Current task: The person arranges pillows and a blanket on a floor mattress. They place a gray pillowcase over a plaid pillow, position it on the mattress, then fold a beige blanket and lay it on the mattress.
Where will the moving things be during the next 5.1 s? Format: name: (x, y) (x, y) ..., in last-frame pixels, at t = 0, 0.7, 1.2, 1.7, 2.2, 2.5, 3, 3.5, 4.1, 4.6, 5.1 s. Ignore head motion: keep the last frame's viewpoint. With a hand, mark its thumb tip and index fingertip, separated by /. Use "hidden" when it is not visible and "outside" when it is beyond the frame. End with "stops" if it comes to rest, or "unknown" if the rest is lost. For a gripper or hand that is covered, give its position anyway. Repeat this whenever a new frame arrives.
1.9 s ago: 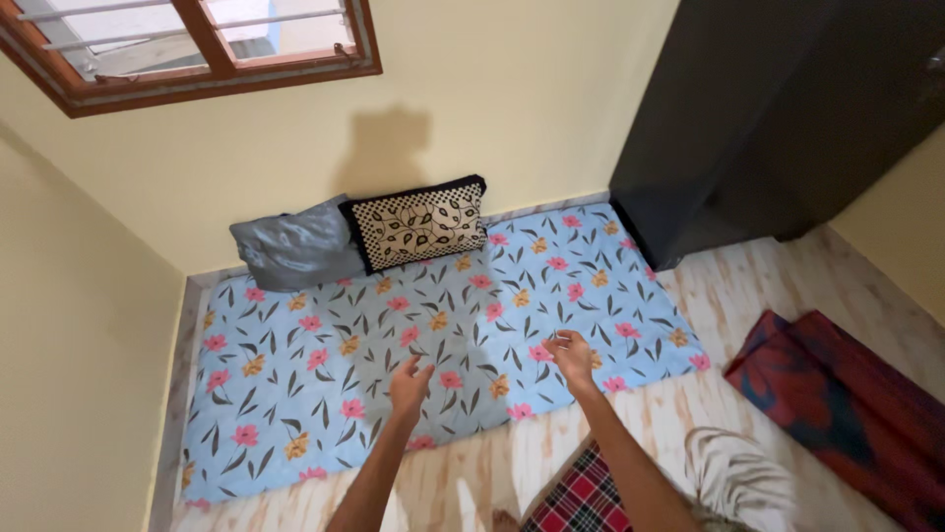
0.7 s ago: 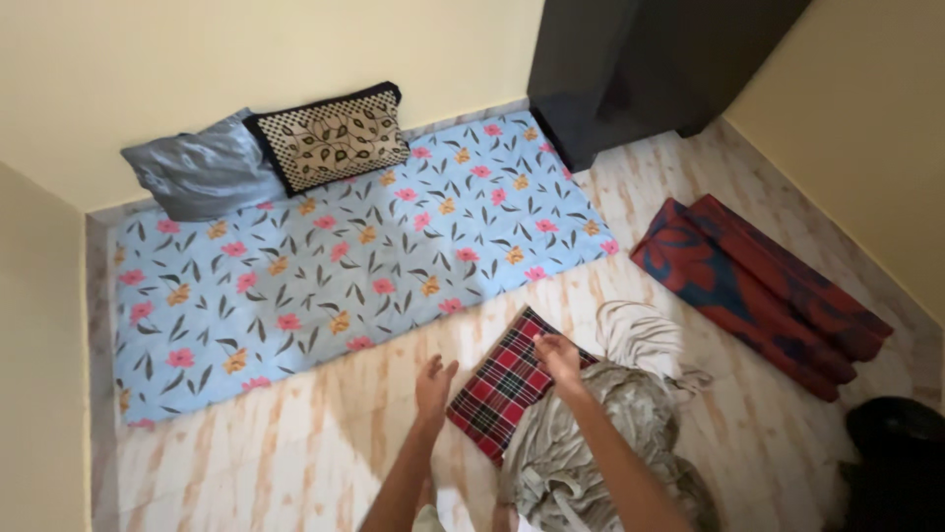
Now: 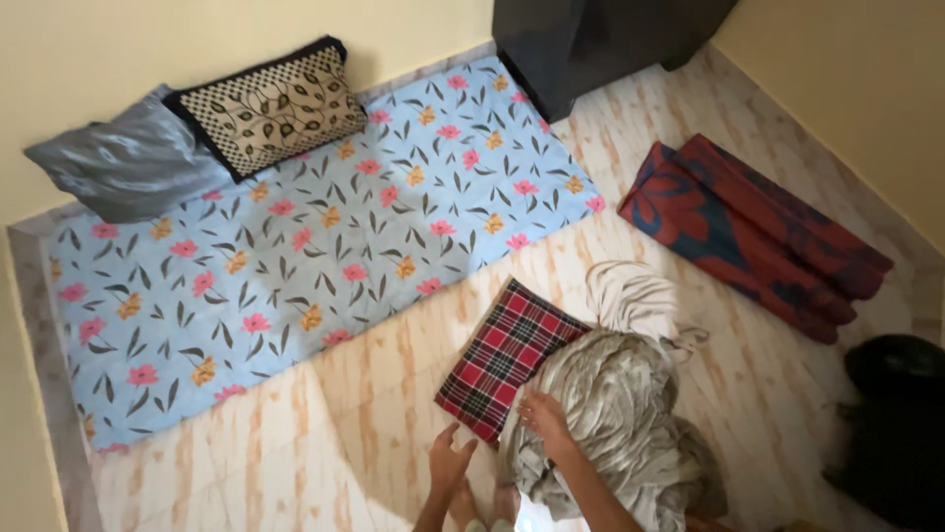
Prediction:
left hand: (478, 435)/(457, 415) (462, 423)/(445, 405) (424, 452)/(400, 444) (370, 531)/(345, 524) outside outside outside outside outside outside outside
right hand: (525, 386)/(524, 389) (519, 381)/(517, 382) (454, 393)/(456, 392) (396, 453)/(400, 447) outside/(383, 523) outside outside outside outside outside outside

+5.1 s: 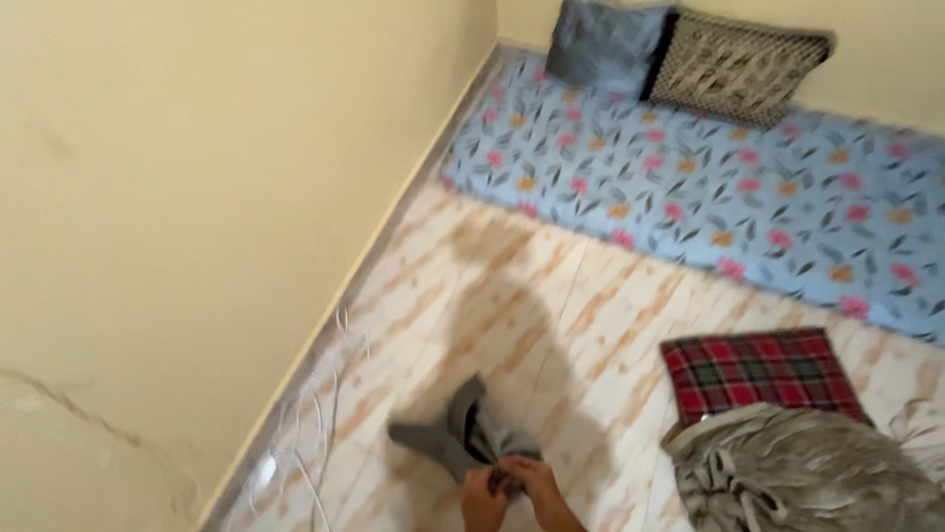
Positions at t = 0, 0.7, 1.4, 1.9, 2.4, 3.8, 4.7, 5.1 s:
gray satin pillowcase: (465, 434) outside (616, 518) (658, 466) (602, 418) (745, 260) (745, 139) (776, 99)
left hand: (509, 475)/(501, 462) (565, 431)/(573, 419) (590, 374)/(582, 297) (642, 258)/(663, 219) (429, 141)/(433, 130) (607, 153)/(600, 154) (641, 90)/(642, 90) (675, 57)/(671, 66)
right hand: (503, 457)/(496, 462) (543, 446)/(550, 404) (653, 362)/(667, 340) (784, 350)/(815, 318) (886, 414)/(904, 403) (918, 239)/(877, 263) (857, 169)/(832, 179) (892, 125)/(868, 129)

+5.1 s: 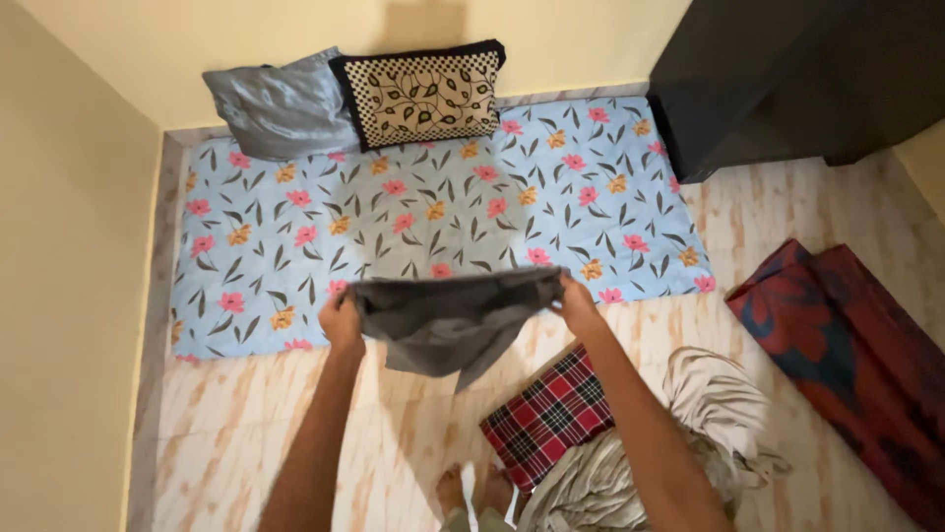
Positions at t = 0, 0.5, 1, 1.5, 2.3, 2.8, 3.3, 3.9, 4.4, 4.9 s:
gray satin pillowcase: (453, 321) (458, 212) (478, 293) (474, 297) (472, 294) (471, 294) (474, 300) (477, 290) (474, 292) (465, 303)
red plaid pillow: (549, 417) (549, 417) (549, 417) (549, 417) (549, 417) (549, 417) (563, 424) (556, 405) (570, 399) (545, 401)
left hand: (352, 286)/(354, 290) (327, 226)/(326, 221) (377, 355)/(379, 345) (413, 367)/(412, 362) (431, 361)/(428, 354) (467, 358)/(467, 358) (474, 361)/(475, 355) (445, 363)/(445, 359) (458, 361)/(457, 354) (457, 354)/(457, 347)
right hand: (563, 268)/(550, 270) (599, 180)/(583, 164) (582, 322)/(573, 308) (558, 346)/(552, 337) (543, 364)/(553, 346) (509, 461)/(496, 422) (507, 433)/(499, 408) (487, 423)/(494, 391) (513, 381)/(512, 377) (551, 372)/(552, 369)

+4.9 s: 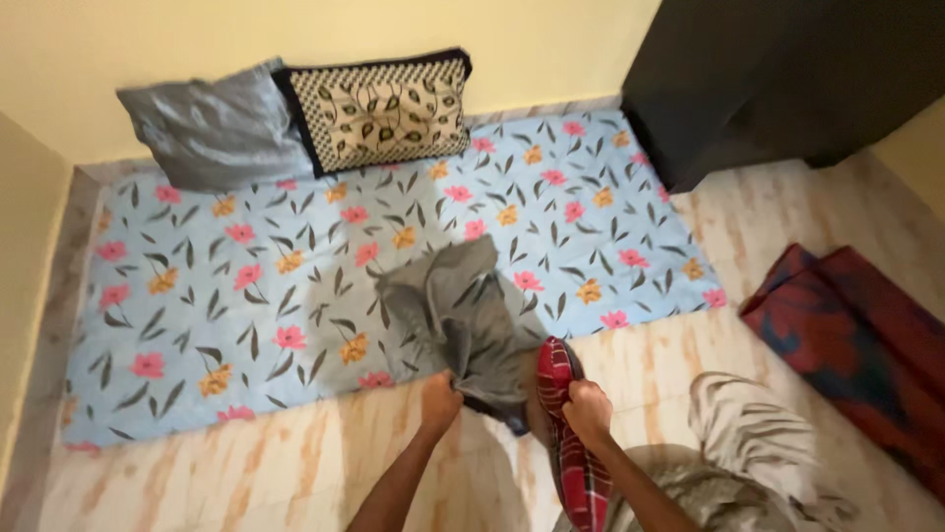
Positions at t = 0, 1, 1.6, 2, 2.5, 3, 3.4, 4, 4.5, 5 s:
gray satin pillowcase: (461, 325) (271, 393) (199, 348) (314, 387) (295, 377) (342, 268) (368, 199) (332, 155) (326, 148) (326, 119)
red plaid pillow: (571, 436) (678, 467) (659, 288) (575, 202) hidden outside outside outside outside outside
left hand: (455, 388)/(454, 380) (415, 161)/(425, 201) outside/(311, 79) outside/(259, 21) outside/(304, 36) outside outside outside outside outside
right hand: (571, 400)/(572, 397) (586, 302)/(614, 278) unknown

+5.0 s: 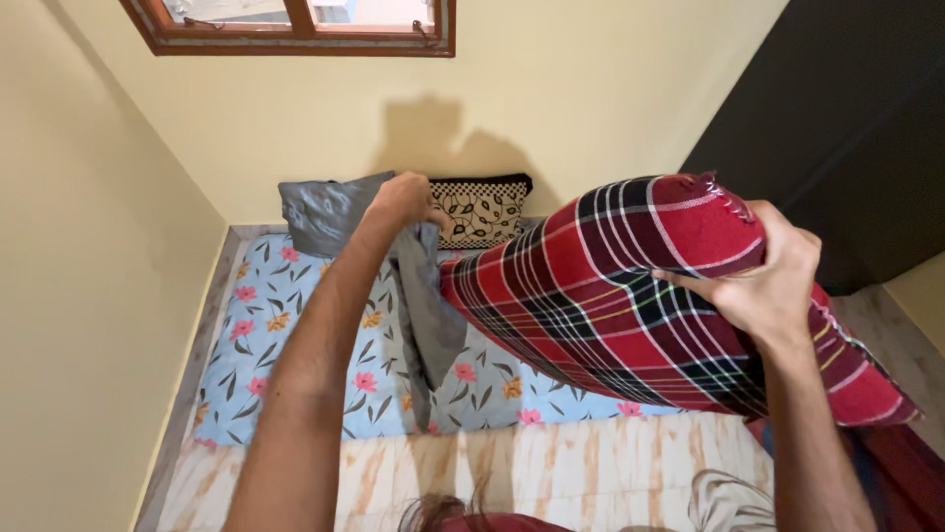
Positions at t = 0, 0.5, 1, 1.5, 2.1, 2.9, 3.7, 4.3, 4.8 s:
gray satin pillowcase: (427, 318) (431, 336) (413, 319) (406, 276) (405, 374) (422, 333) (451, 327) (462, 296) (474, 315)
red plaid pillow: (642, 296) (635, 295) (620, 293) (558, 308) (581, 315) (625, 316) (616, 311) (652, 299) (692, 232)
left hand: (445, 231)/(415, 214) (398, 238)/(397, 229) (372, 206)/(365, 206) (398, 221)/(392, 223) (409, 233)/(405, 237) (423, 234)/(417, 236) (483, 218)/(479, 215) (491, 283)/(518, 214) (511, 220)/(512, 189)
right hand: (660, 261)/(712, 211) (645, 263)/(694, 207) (632, 262)/(668, 212) (564, 283)/(577, 247) (625, 297)/(662, 263) (682, 291)/(717, 269) (655, 286)/(707, 271) (694, 267)/(739, 250) (702, 202)/(823, 123)

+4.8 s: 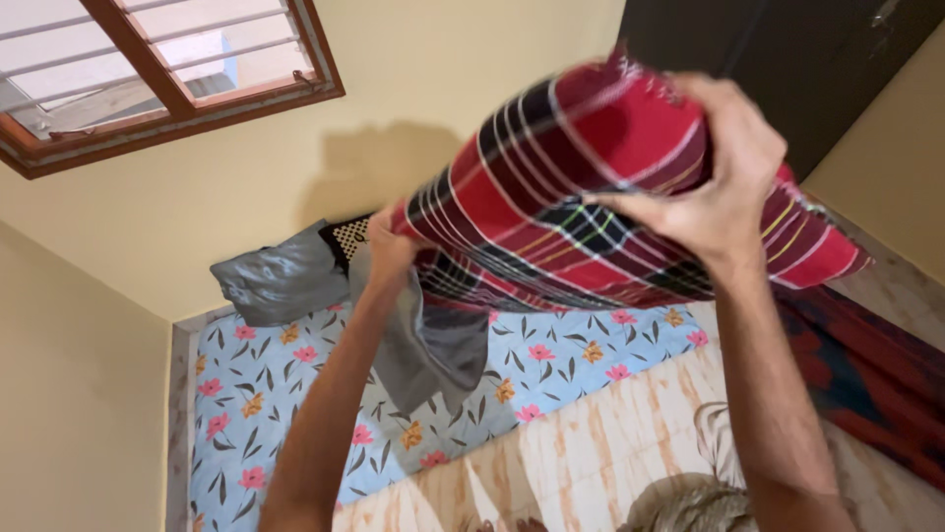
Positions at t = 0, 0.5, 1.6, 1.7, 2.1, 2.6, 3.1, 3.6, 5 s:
gray satin pillowcase: (428, 340) (419, 333) (401, 307) (399, 308) (394, 330) (404, 326) (404, 332) (444, 331) (585, 297)
red plaid pillow: (598, 207) (574, 141) (575, 109) (574, 110) (535, 118) (542, 103) (499, 129) (503, 119) (454, 207)
left hand: (437, 238)/(429, 207) (398, 200)/(392, 158) (392, 135)/(368, 85) (390, 130)/(366, 83) (364, 152)/(336, 101) (330, 165)/(309, 115) (339, 191)/(324, 161) (367, 231)/(352, 182) (443, 309)/(475, 311)
right hand: (587, 183)/(664, 84) (650, 139)/(762, 88) (433, 308)/(426, 292) (419, 311)/(412, 299) (460, 342)/(473, 332) (509, 294)/(522, 277) (578, 246)/(571, 232) (594, 197)/(579, 183) (589, 182)/(608, 181)

